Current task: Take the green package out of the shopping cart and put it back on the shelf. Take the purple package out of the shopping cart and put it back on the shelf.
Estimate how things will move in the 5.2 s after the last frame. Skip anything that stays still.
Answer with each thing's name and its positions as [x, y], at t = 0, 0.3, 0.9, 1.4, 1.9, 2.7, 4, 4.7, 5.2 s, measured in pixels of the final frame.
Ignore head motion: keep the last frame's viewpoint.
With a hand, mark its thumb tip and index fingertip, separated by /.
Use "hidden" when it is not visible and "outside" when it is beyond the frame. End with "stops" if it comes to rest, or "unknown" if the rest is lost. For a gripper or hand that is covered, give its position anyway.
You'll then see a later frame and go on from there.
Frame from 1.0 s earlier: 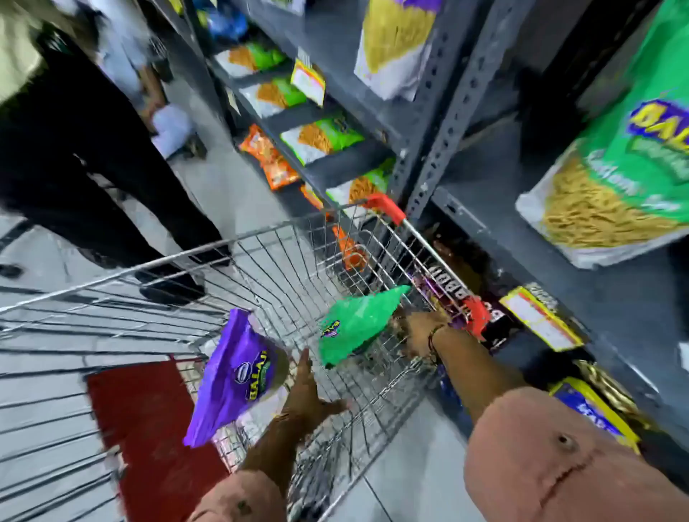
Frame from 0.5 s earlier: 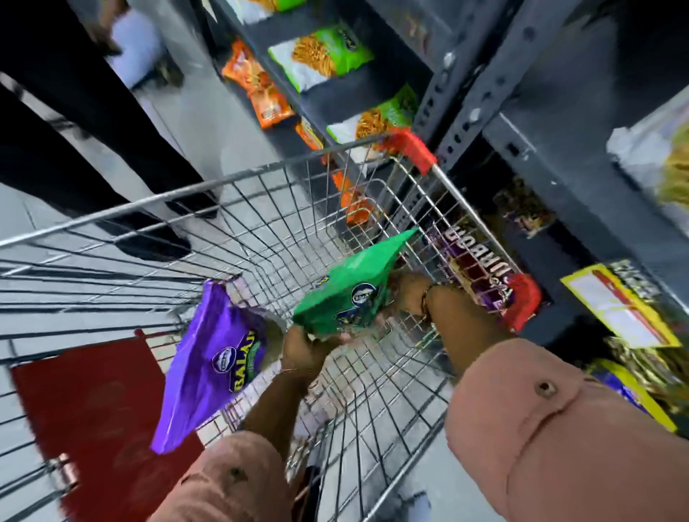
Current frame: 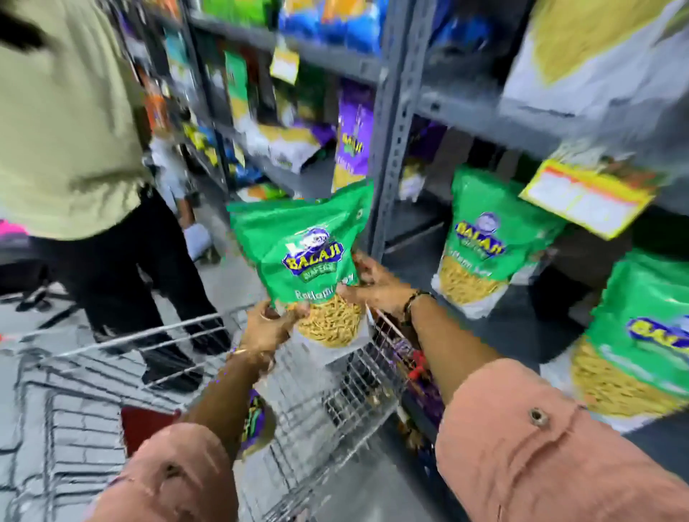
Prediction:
green Balaji Ratlami Sev package: [315, 269] [427, 105] outside hidden hidden hidden hidden hidden hidden
purple Balaji Aloo Sev package: [255, 422] [255, 422] [255, 422] [255, 422] [255, 422] [255, 422] [241, 418] [399, 120] outside
left hand: [309, 310]/[304, 305] [417, 192]/[404, 175] outside unknown
right hand: [341, 297]/[345, 266] [463, 143]/[465, 127] unknown

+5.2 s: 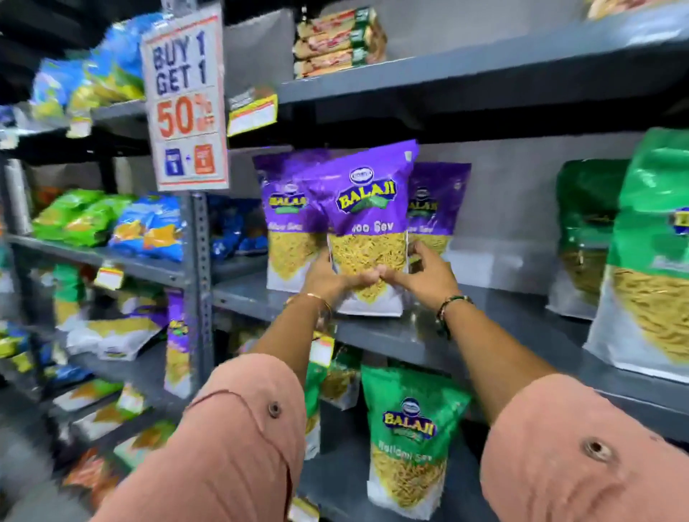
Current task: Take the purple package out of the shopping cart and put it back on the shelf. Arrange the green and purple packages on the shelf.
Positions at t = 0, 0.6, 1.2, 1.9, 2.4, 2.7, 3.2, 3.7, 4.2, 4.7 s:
green Balaji Ratlami Sev package: [651, 258] [651, 258] [651, 258] [651, 258] [651, 258] [688, 256] [637, 257] [631, 255] [628, 257] [635, 254]
purple Balaji Aloo Sev package: [366, 228] [379, 248] [386, 245] [396, 244] [407, 245] stops
left hand: [375, 288]/[362, 258] [387, 291]/[374, 265] [383, 296]/[369, 273] [377, 303]/[368, 278] [549, 267]/[482, 220] outside/[605, 265] outside/[579, 282] outside/[564, 283] outside/[566, 286] [648, 347]/[575, 300]
right hand: [374, 269]/[396, 261] [377, 163]/[387, 143] [405, 173]/[464, 148] [391, 314]/[415, 288] [582, 285]/[588, 249] outside outside outside outside [671, 363]/[671, 325]

